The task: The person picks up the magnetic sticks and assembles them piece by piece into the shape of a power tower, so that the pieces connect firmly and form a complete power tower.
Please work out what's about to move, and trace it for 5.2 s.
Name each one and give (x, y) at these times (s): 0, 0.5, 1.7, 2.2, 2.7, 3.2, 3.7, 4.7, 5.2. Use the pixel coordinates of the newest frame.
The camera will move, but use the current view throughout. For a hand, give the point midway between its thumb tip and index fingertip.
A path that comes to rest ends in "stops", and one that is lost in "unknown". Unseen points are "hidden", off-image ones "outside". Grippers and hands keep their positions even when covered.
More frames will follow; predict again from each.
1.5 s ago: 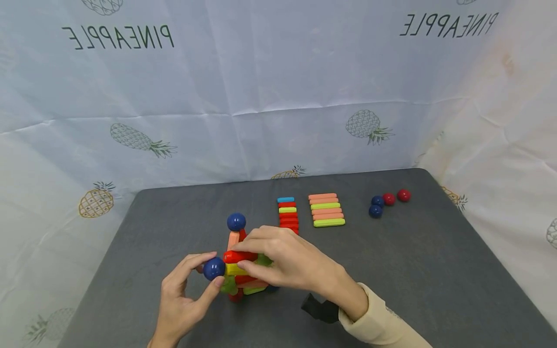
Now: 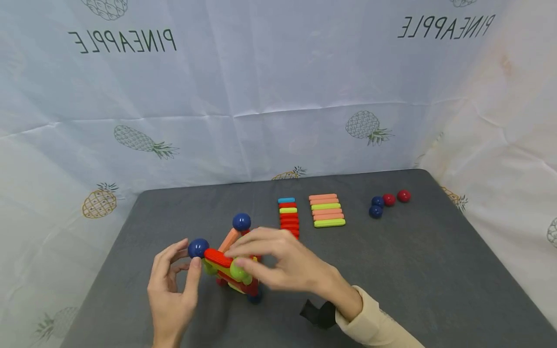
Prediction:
magnetic stick tower: (230, 261) (232, 261) (253, 268) (249, 266) (246, 266) (241, 259) (238, 258) (256, 264) (263, 266)
short red magnetic stick: (218, 258) (220, 257) (238, 246) (239, 243) (239, 243) (230, 237) (227, 234) (253, 237) (259, 233)
short red magnetic stick: hidden (287, 240) (265, 235) (255, 260) (250, 263) (235, 259) (227, 257) (237, 256) (247, 245)
short red magnetic stick: (292, 232) (292, 232) (292, 232) (292, 232) (292, 232) (292, 232) (287, 232) (295, 223) (269, 235)
left hand: (191, 252) (217, 253) (231, 253) (231, 254) (231, 254) (204, 247) (215, 249) (235, 253) (241, 251)
right hand: (232, 260) (281, 237) (258, 241) (246, 271) (246, 273) (259, 232) (280, 233) (287, 227) (260, 242)

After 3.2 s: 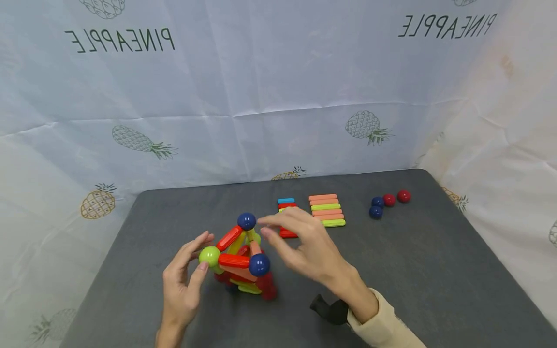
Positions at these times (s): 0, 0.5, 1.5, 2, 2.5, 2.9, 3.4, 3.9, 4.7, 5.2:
magnetic stick tower: (240, 261) (237, 259) (256, 266) (262, 268) (260, 268) (258, 268) (264, 265) stops
short red magnetic stick: (229, 239) (226, 235) (252, 238) (259, 235) (265, 231) (266, 232) (269, 234) stops
short red magnetic stick: (234, 261) (226, 258) (236, 257) (247, 247) (247, 243) stops
short red magnetic stick: (289, 234) (287, 233) (295, 224) (269, 237) (262, 258) (258, 264) (263, 260) stops
left hand: (203, 248) (214, 251) (234, 255) (240, 253) (241, 252) (241, 253) (250, 254) stops
right hand: (259, 234) (279, 234) (287, 228) (259, 244) (255, 267) (253, 272) (262, 240) (287, 223) (286, 237) (284, 237)

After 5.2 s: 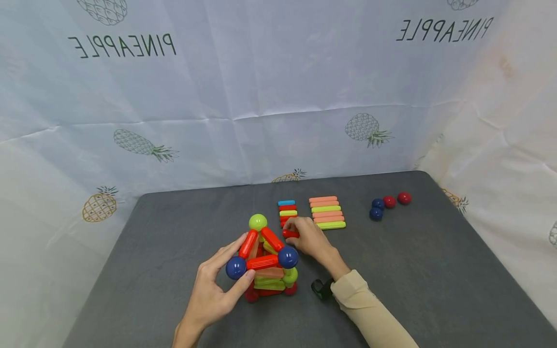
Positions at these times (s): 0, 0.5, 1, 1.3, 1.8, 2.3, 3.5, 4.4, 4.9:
short red magnetic stick: (291, 234) (271, 198) (255, 206) stops
short red magnetic stick: (287, 224) (287, 224) (287, 224) (287, 224) (287, 224) (287, 224) (288, 229) (285, 242) (288, 242)
right hand: (284, 239) (264, 202) (248, 210) (249, 210) (249, 213) (272, 199) (285, 232) (281, 248) (284, 248)

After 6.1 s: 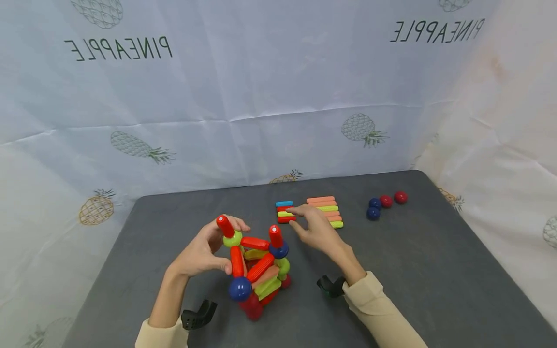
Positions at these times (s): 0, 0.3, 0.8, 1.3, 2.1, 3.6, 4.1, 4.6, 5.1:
short red magnetic stick: (256, 244) (244, 238) stops
short red magnetic stick: (238, 262) (237, 261) (253, 259) stops
short red magnetic stick: (260, 267) (262, 252) (265, 237) stops
short red magnetic stick: (225, 226) (213, 236) (219, 252) stops
short red magnetic stick: (276, 236) (263, 217) (251, 208) (250, 208) (250, 209) (250, 209) (250, 209) (250, 208) (251, 213)
short red magnetic stick: (286, 219) (283, 220) (287, 225) (287, 221) (273, 243) stops
blue magnetic ball: (372, 214) (372, 214) (372, 214) (372, 214) (372, 214) (372, 213) (365, 208) (315, 181) (245, 193)
left hand: (238, 251) (232, 254) (240, 261) (238, 260) (224, 255) stops
right hand: (287, 220) (283, 227) (286, 230) (283, 227) (271, 249) (374, 213) (366, 208) (314, 182) (241, 198)

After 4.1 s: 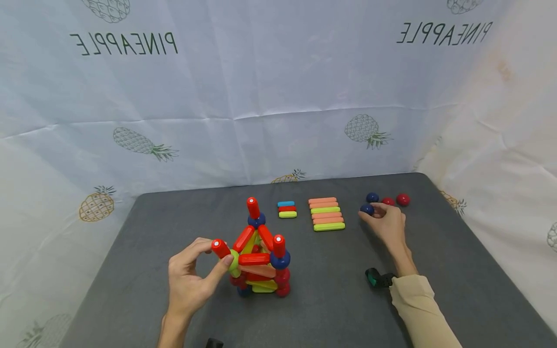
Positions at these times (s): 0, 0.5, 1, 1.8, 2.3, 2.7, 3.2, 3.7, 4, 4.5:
blue magnetic ball: (367, 210) (319, 180) (250, 191) stops
blue magnetic ball: (372, 198) (372, 198) (372, 198) (372, 198) (372, 198) (369, 201) (367, 204) (353, 201) (325, 187) (280, 222)
right hand: (369, 209) (318, 182) (246, 195) (247, 192) (327, 165) (365, 185) (366, 204) (349, 202) (321, 188) (271, 230)

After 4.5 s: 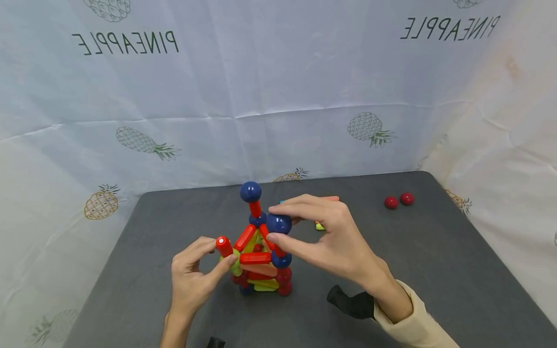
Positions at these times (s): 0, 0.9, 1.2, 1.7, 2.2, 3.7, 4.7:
magnetic stick tower: (259, 259) (259, 258) (259, 257) (258, 261) (271, 263) (268, 255) (268, 255)
short red magnetic stick: (245, 238) (246, 237) (246, 237) (243, 247) (254, 251) (265, 252) (266, 251)
short red magnetic stick: (255, 258) (255, 257) (256, 257) (258, 264) (278, 263) (276, 230) (277, 230)
short red magnetic stick: (225, 246) (225, 246) (225, 247) (226, 261) (254, 271) (289, 241) (290, 240)
short red magnetic stick: (255, 209) (255, 208) (255, 208) (248, 215) (247, 223) (236, 245) (237, 244)
short red magnetic stick: (279, 248) (280, 247) (280, 248) (282, 249) (296, 236) (265, 204) (264, 204)
blue magnetic ball: (251, 192) (250, 191) (251, 192) (242, 199) (242, 206) (230, 228) (230, 228)
blue magnetic ball: (278, 223) (278, 228) (279, 229) (279, 229) (294, 217) (259, 188) (260, 187)
red magnetic ball: (391, 203) hidden hidden (390, 204) (384, 213) (289, 222) (289, 222)
left hand: (231, 253) (233, 258) (236, 265) (227, 277) (244, 262) (256, 245) (241, 250)
right hand: (272, 229) (334, 179) (381, 179) (389, 205) (382, 214) (285, 228) (326, 233)

